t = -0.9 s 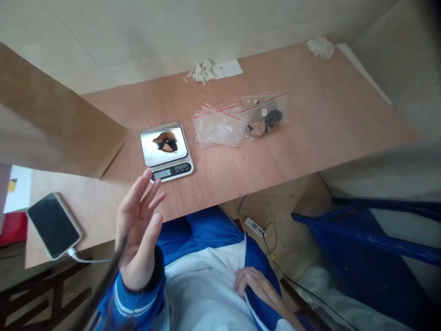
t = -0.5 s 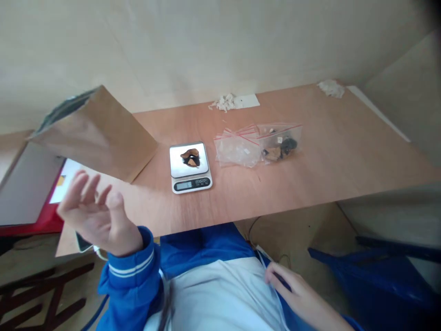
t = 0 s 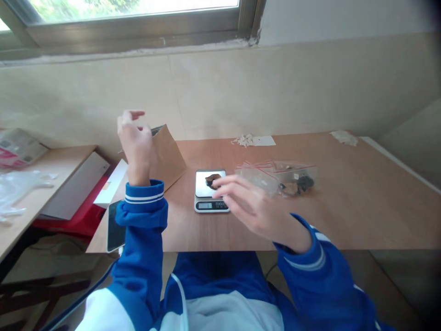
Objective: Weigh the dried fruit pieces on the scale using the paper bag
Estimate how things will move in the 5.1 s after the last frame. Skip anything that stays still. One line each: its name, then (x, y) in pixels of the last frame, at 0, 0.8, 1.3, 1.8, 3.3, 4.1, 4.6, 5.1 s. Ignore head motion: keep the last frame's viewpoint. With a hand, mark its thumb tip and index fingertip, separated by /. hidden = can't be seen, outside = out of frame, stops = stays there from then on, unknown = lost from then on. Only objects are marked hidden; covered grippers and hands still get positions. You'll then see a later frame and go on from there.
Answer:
brown paper pouch: (164, 158) (163, 171) (171, 193) (173, 188) (162, 167) (160, 162) stops
left hand: (145, 123)/(143, 113) (160, 167)/(153, 158) (153, 189)/(157, 180) (161, 192)/(163, 184) (134, 156)/(133, 151) (151, 186)/(143, 183) (177, 200)/(176, 197) (131, 155)/(121, 152)
right hand: (227, 198)/(213, 201) (176, 170)/(171, 169) (174, 229)/(173, 223) unknown

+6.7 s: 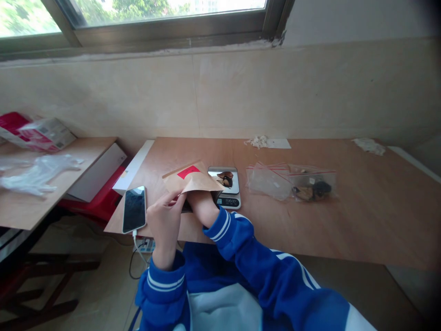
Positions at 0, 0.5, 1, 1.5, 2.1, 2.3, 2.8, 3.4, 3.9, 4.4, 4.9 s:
brown paper pouch: (189, 182) (190, 181) (192, 179) (183, 166) (182, 167) (182, 168) (190, 174) (191, 178) (192, 180) (191, 178) (184, 170)
round pale dried fruit piece: hidden hidden (215, 203) (237, 180) stops
left hand: (182, 192)/(183, 191) (183, 191)/(182, 188) (177, 183)/(177, 182) (167, 164)/(166, 163) (167, 166)/(166, 169) (167, 166)/(167, 170) (177, 182)/(174, 185) (179, 191)/(177, 194) (179, 193)/(177, 195) (178, 189)/(176, 190) (167, 169)/(163, 167)
right hand: (183, 191)/(176, 186) (192, 196)/(182, 187) (216, 207)/(212, 197) (235, 180)/(235, 177) (257, 198)/(252, 196) (259, 200)/(253, 200) (193, 209)/(180, 192) (175, 187)/(174, 180) (179, 190)/(178, 180) (184, 197)/(179, 189) (239, 186)/(233, 184)

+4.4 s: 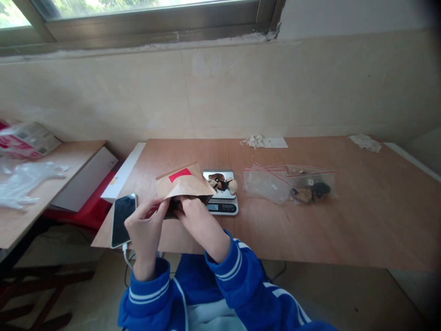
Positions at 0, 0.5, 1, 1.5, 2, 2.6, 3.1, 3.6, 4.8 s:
brown paper pouch: (183, 186) (174, 177) (176, 179) (177, 180) (179, 180) (169, 176) (155, 179) (173, 188) (173, 194)
round pale dried fruit piece: (233, 186) (233, 184) (241, 175) stops
left hand: (167, 200)/(166, 201) (155, 179)/(151, 176) (154, 182)/(153, 183) (154, 182)/(155, 184) (155, 184)/(155, 185) (141, 182)/(143, 181) (132, 182)/(134, 179) (157, 207)/(154, 209) (156, 214)/(155, 218)
right hand: (176, 207)/(170, 198) (236, 191)/(229, 189) (239, 186)/(236, 187) (233, 189)/(236, 181) (231, 194)/(237, 181) (249, 204)/(243, 202) (248, 205)/(242, 204) (192, 226)/(177, 209) unknown

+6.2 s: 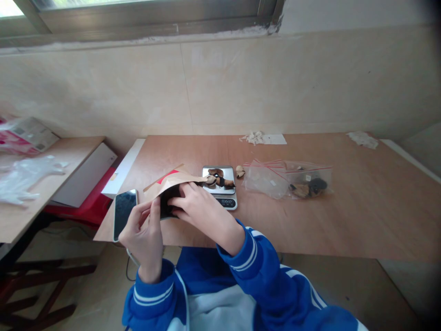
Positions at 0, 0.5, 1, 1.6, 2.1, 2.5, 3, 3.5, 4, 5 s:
brown paper pouch: (172, 187) (177, 188) (160, 167) (157, 163) stops
oblong black and tan dried fruit piece: hidden (206, 200) (239, 184) (228, 175) (228, 176) (228, 176) (228, 176) (228, 176) (233, 175) (241, 199)
left hand: (158, 201)/(157, 202) (158, 198)/(156, 199) (132, 169)/(126, 170) (171, 190)/(142, 188) unknown
right hand: (174, 208)/(170, 204) (212, 191)/(205, 193) (244, 178)/(240, 181) (235, 168)/(235, 169) (260, 195)/(253, 196) (259, 195)/(252, 197) (252, 198)/(246, 197) (240, 174)/(234, 171) (237, 170)/(237, 171) (248, 198)/(246, 195)

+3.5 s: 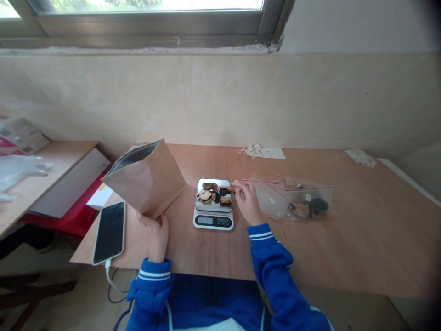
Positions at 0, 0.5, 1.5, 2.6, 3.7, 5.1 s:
oblong black and tan dried fruit piece: (225, 191) (230, 190) (238, 217) hidden (236, 220) (236, 220)
curved dark brown dried fruit piece: (216, 198) (216, 198) (216, 198) (217, 197) (249, 215) (246, 218)
right hand: (236, 191)/(231, 186) (234, 186)/(234, 186) (244, 217)/(242, 213) (215, 199)/(217, 186) (248, 215)/(246, 208) (237, 190)/(237, 182)

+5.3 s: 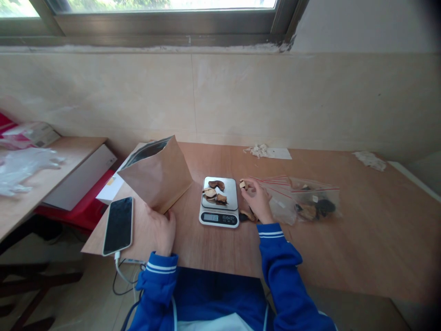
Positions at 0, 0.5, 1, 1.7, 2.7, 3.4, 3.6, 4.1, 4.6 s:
brown paper pouch: (158, 175) (158, 175) (158, 175) (158, 175) (158, 175) (163, 175) (180, 189) (179, 202) (183, 203)
round pale dried fruit piece: (244, 185) (230, 190) (242, 184) stops
left hand: (171, 209)/(144, 201) (172, 209)/(144, 201) (172, 209)/(145, 200) (172, 209)/(145, 201) (172, 210)/(148, 201) (137, 173)/(124, 155) (164, 204)/(164, 189) (160, 214)/(157, 213) (172, 223)/(169, 224)
right hand: (243, 189)/(244, 182) (235, 198)/(230, 190) (246, 217)/(246, 202) (245, 212)/(239, 201) (250, 219)/(247, 210) (234, 220)/(223, 209) (201, 232)/(183, 218) (186, 238)/(176, 237) (177, 201)/(173, 203)

